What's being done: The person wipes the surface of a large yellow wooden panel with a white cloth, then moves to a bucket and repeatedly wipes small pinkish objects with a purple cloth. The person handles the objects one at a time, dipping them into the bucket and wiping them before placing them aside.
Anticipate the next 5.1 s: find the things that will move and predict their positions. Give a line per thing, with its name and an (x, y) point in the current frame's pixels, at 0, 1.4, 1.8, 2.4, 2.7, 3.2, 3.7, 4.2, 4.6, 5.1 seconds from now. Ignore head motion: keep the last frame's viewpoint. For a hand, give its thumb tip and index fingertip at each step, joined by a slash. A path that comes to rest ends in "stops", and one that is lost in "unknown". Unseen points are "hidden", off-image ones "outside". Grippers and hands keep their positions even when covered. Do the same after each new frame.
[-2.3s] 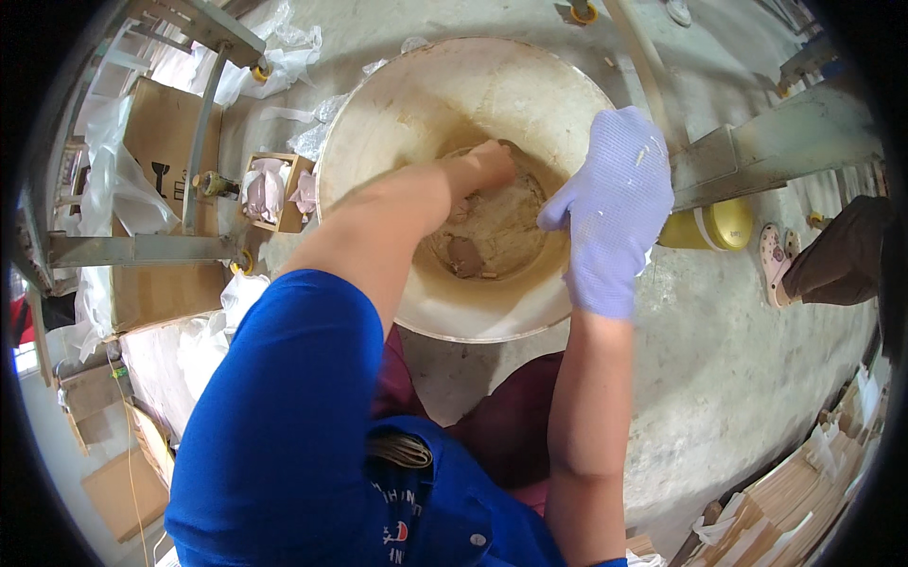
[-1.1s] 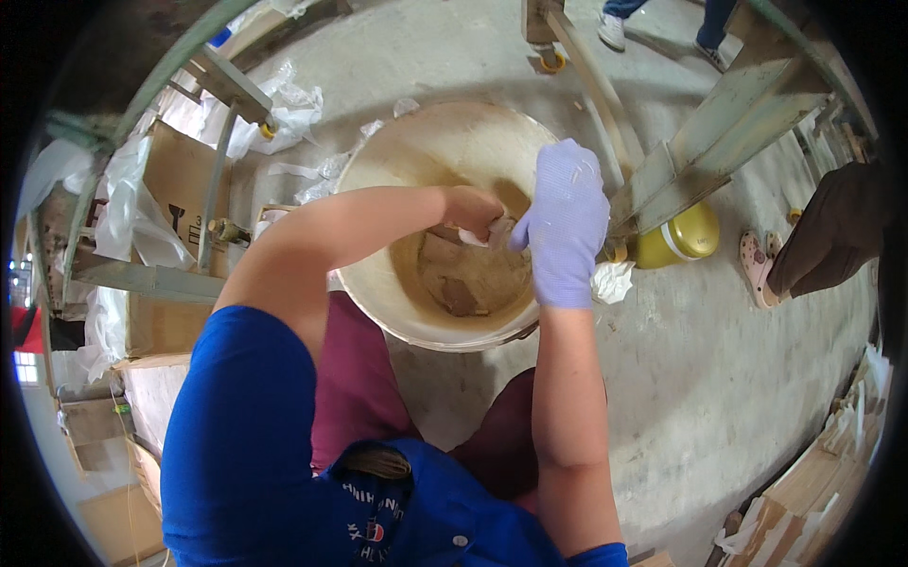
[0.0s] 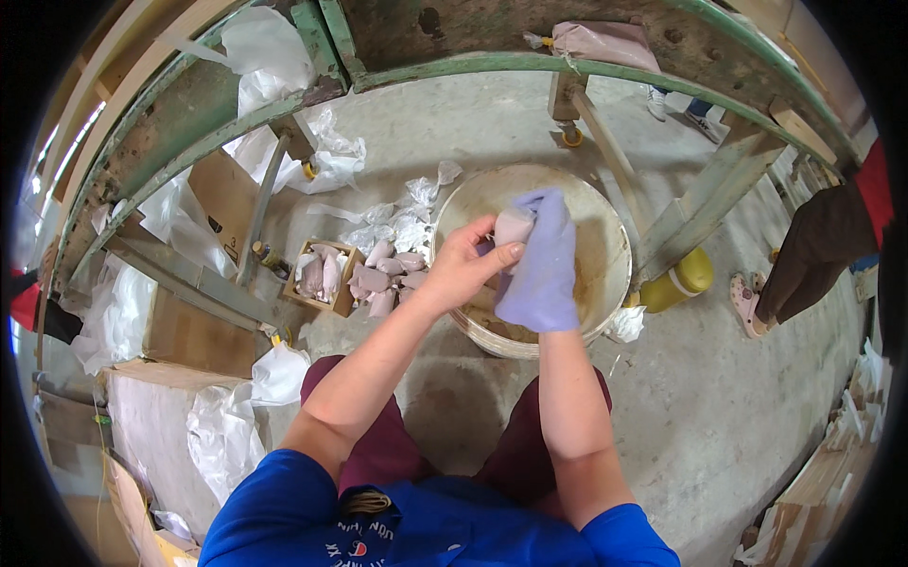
purple cloth: (542, 265) (553, 241) (549, 249) (543, 264) (551, 253) (600, 264) (614, 236) (524, 230) (537, 236) (538, 245)
small tied plastic bag of pink putty: (512, 230) (609, 196) (540, 193) (536, 209) (547, 193) (608, 202) (655, 200) (572, 211) (566, 195) (530, 186)
left hand: (521, 248)/(523, 230) (501, 213)/(517, 193) (530, 227)/(519, 202) (499, 196)/(526, 202) (510, 188)/(536, 192) (566, 275)/(575, 225) (528, 236)/(525, 221) (449, 166)/(491, 149) (498, 194)/(495, 169) (515, 205)/(512, 184)
right hand: (537, 199)/(523, 209) (633, 182)/(606, 174) (565, 194)/(547, 187) (555, 208)/(548, 186) (541, 220)/(549, 192) (626, 202)/(602, 189) (674, 192)/(647, 173) (594, 200)/(570, 174) (584, 184)/(545, 175) (527, 207)/(523, 202)

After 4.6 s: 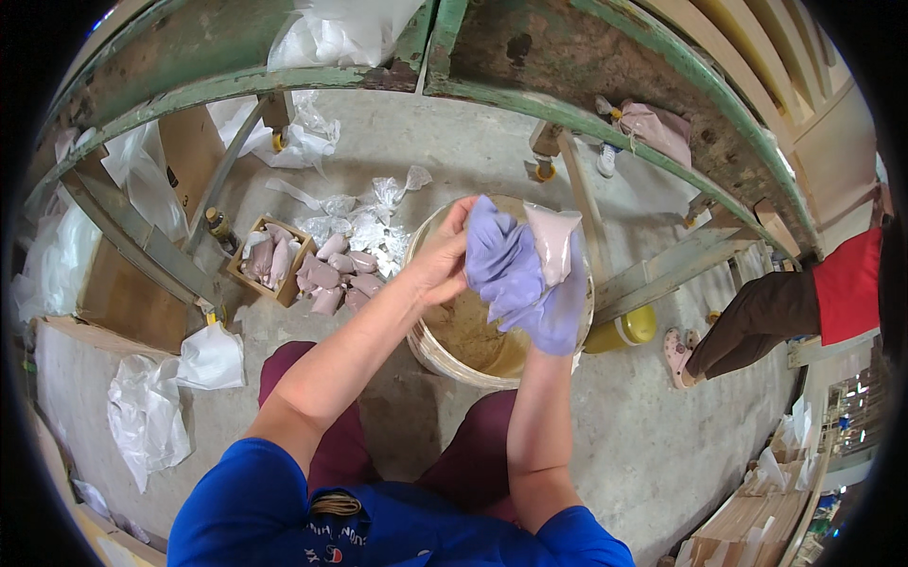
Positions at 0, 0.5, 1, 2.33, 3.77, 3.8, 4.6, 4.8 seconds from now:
purple cloth: (516, 274) (514, 283) (533, 289) (577, 277) (548, 295) (545, 293) (566, 302) (582, 308)
small tied plastic bag of pink putty: (552, 241) (519, 224) (501, 271) (477, 223) (506, 245) (501, 240) (532, 283) (546, 304)
left hand: (490, 226)/(489, 199) (501, 239)/(503, 218) (449, 203)/(441, 178) (461, 195)/(492, 209) (492, 220)/(519, 238) (486, 214)/(511, 230) (534, 287)/(540, 266) (535, 282)/(550, 286)
right hand: (572, 234)/(537, 217) (512, 243)/(507, 237) (524, 242)/(505, 243) (584, 245)/(582, 223) (509, 262)/(529, 233) (505, 261)/(524, 232) (571, 259)/(565, 246) (593, 248)/(571, 248)

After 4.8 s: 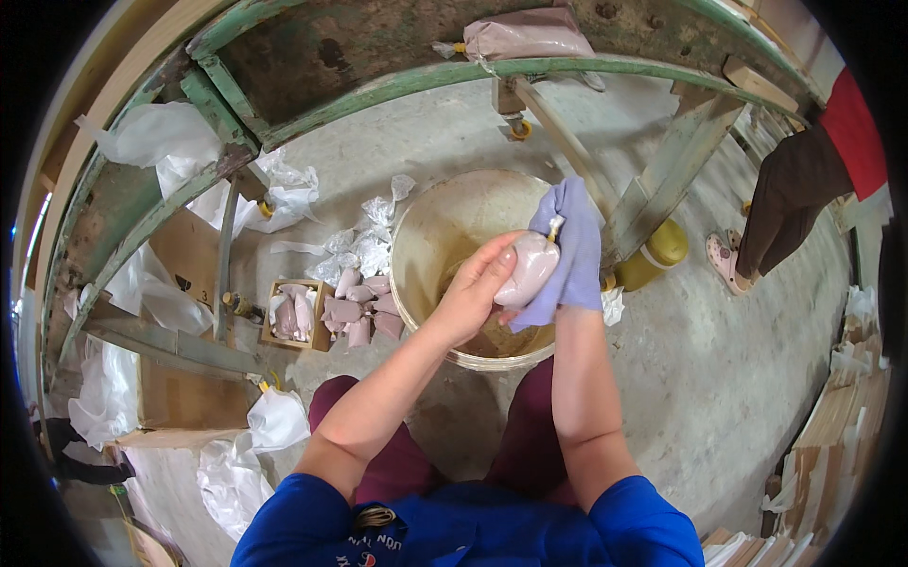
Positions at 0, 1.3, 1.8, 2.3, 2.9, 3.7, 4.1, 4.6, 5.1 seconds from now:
purple cloth: (572, 255) (556, 259) (533, 262) (532, 257) (546, 253) (559, 251) stops
small tied plastic bag of pink putty: (526, 268) (504, 254) (483, 234) (476, 236) (495, 231) (486, 233) (484, 237) (489, 240) (478, 234)
left hand: (502, 251)/(527, 246) (479, 234)/(505, 227) (479, 244)/(461, 197) (485, 254)/(477, 204) (499, 255)/(488, 210) (492, 252)/(479, 208) (490, 253)/(477, 211) (495, 258)/(487, 215) (478, 253)/(475, 216)
right hand: (558, 189)/(536, 199) (533, 207)/(528, 212) (489, 239)/(496, 206) (500, 246)/(503, 226) (509, 220)/(519, 207) (512, 243)/(531, 224) (508, 237)/(532, 218) (507, 248)/(524, 220) (509, 245)/(525, 221)

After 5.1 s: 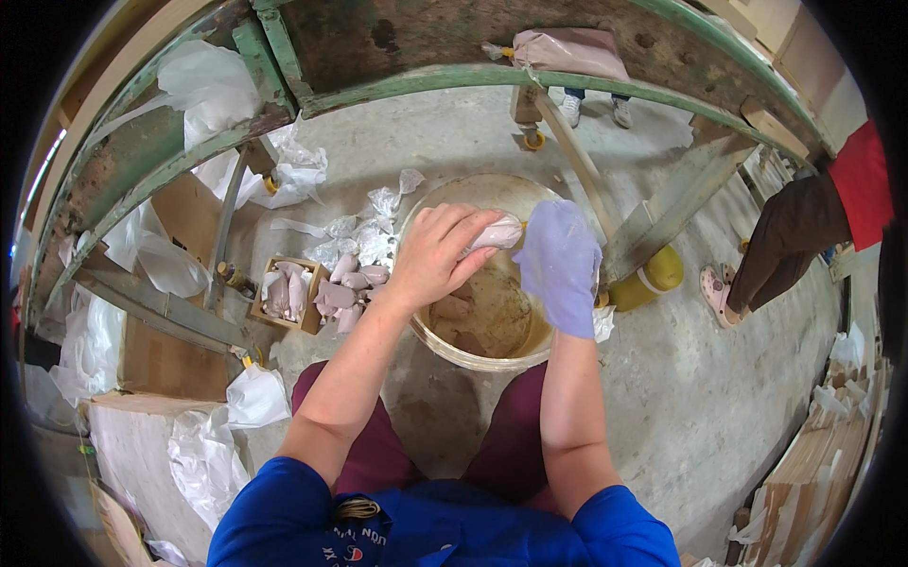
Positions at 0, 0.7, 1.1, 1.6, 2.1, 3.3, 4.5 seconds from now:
small tied plastic bag of pink putty: (492, 234) (500, 239) (478, 239) (494, 249) (489, 254) (480, 242) (482, 223)
left hand: (489, 253)/(492, 216) (500, 261)/(503, 220) (485, 250)/(488, 213) (480, 228)/(502, 233) (474, 221)/(498, 234) (463, 216)/(489, 233) (486, 243)/(485, 207)
right hand: (518, 249)/(537, 228) (522, 251)/(544, 225) (535, 217)/(539, 216) (528, 250)/(545, 233) (591, 207)/(588, 221) (522, 258)/(551, 223) (537, 210)/(538, 206)

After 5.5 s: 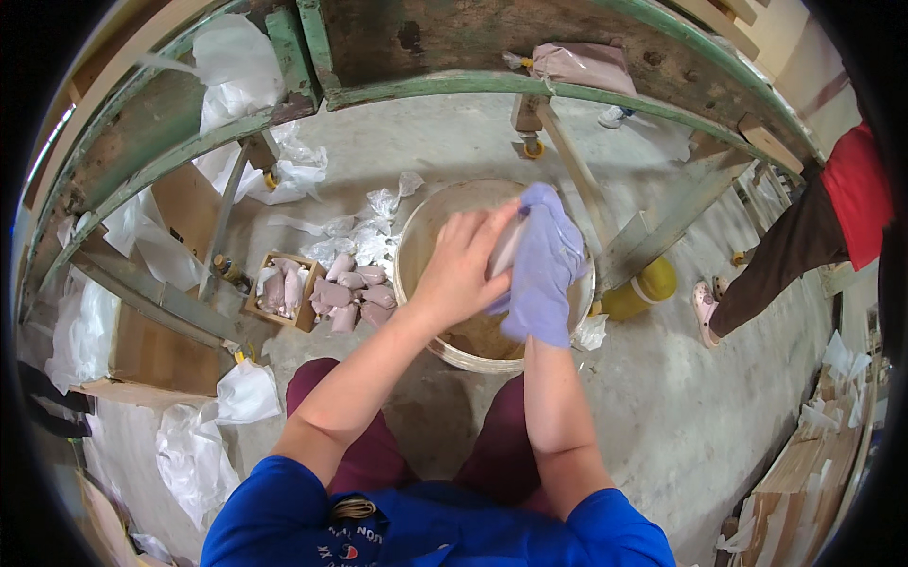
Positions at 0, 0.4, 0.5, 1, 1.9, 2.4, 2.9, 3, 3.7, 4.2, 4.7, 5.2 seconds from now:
purple cloth: (543, 265) (571, 253) (559, 260) (530, 255) (543, 271) (544, 280) (517, 275) (528, 274) (511, 248) (523, 261) (465, 256) (538, 280)
small tied plastic bag of pink putty: (508, 245) (464, 216) (478, 220) (423, 192) (530, 223) (531, 242) (495, 249) (510, 245) hidden hidden (441, 208) (524, 248)
left hand: (510, 268)/(511, 202) (450, 209)/(484, 205) (450, 207)/(491, 205) (392, 183)/(437, 174) (504, 243)/(501, 199) (485, 236)/(498, 222) (494, 221)/(488, 197) (501, 223)/(500, 200) (494, 251)/(485, 219) (484, 227)/(490, 202) (440, 209)/(444, 196) (501, 231)/(501, 205)
right hand: (522, 217)/(524, 200) (520, 250)/(520, 227) (516, 270)/(503, 251) (546, 240)/(553, 214) (542, 209)/(551, 181) (514, 207)/(508, 200) (503, 224)/(512, 194) (514, 221)/(521, 194) (503, 231)/(507, 220) (507, 222)/(505, 213) (460, 211)/(469, 191) (556, 212)/(532, 208)

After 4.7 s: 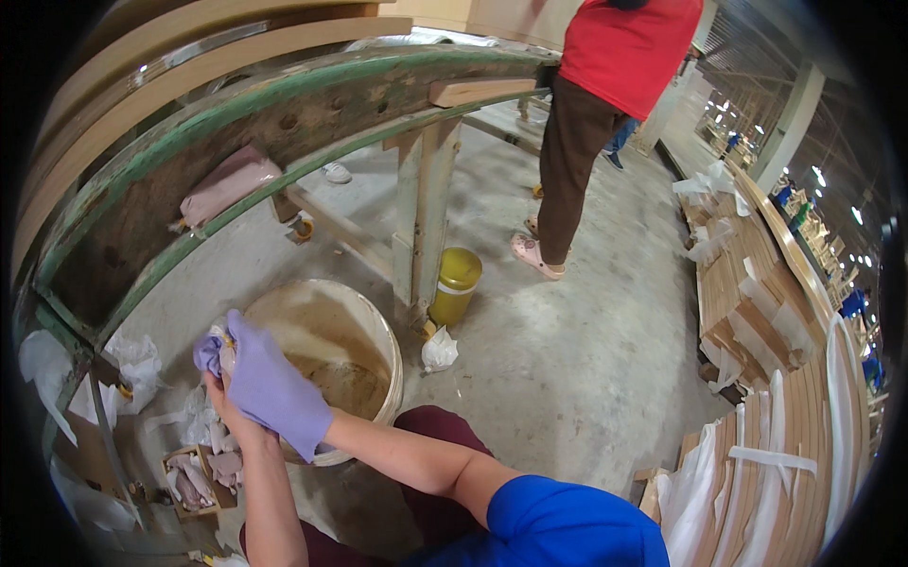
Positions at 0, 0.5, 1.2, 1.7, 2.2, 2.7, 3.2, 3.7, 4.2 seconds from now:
purple cloth: (270, 383) (331, 365) (309, 366) (310, 370) (323, 367) (324, 334) (324, 352) (303, 358) (314, 361)
small tied plastic bag of pink putty: (228, 357) (304, 347) (283, 355) (273, 353) (279, 347) (263, 359) (296, 370) hidden hidden
left hand: (231, 356)/(231, 341) (275, 349)/(269, 323) (268, 350)/(255, 336) (246, 351)/(259, 332) (232, 349)/(278, 332) (222, 341)/(258, 328) (262, 342)/(266, 331) (257, 353)/(253, 335) (275, 357)/(269, 339)
right hand: (236, 355)/(235, 333) (308, 301)/(292, 310) (269, 348)/(271, 333) (283, 334)/(283, 331) (284, 332)/(284, 325) (293, 325)/(290, 312) (282, 333)/(289, 334) (267, 334)/(275, 332) (279, 348)/(277, 341)

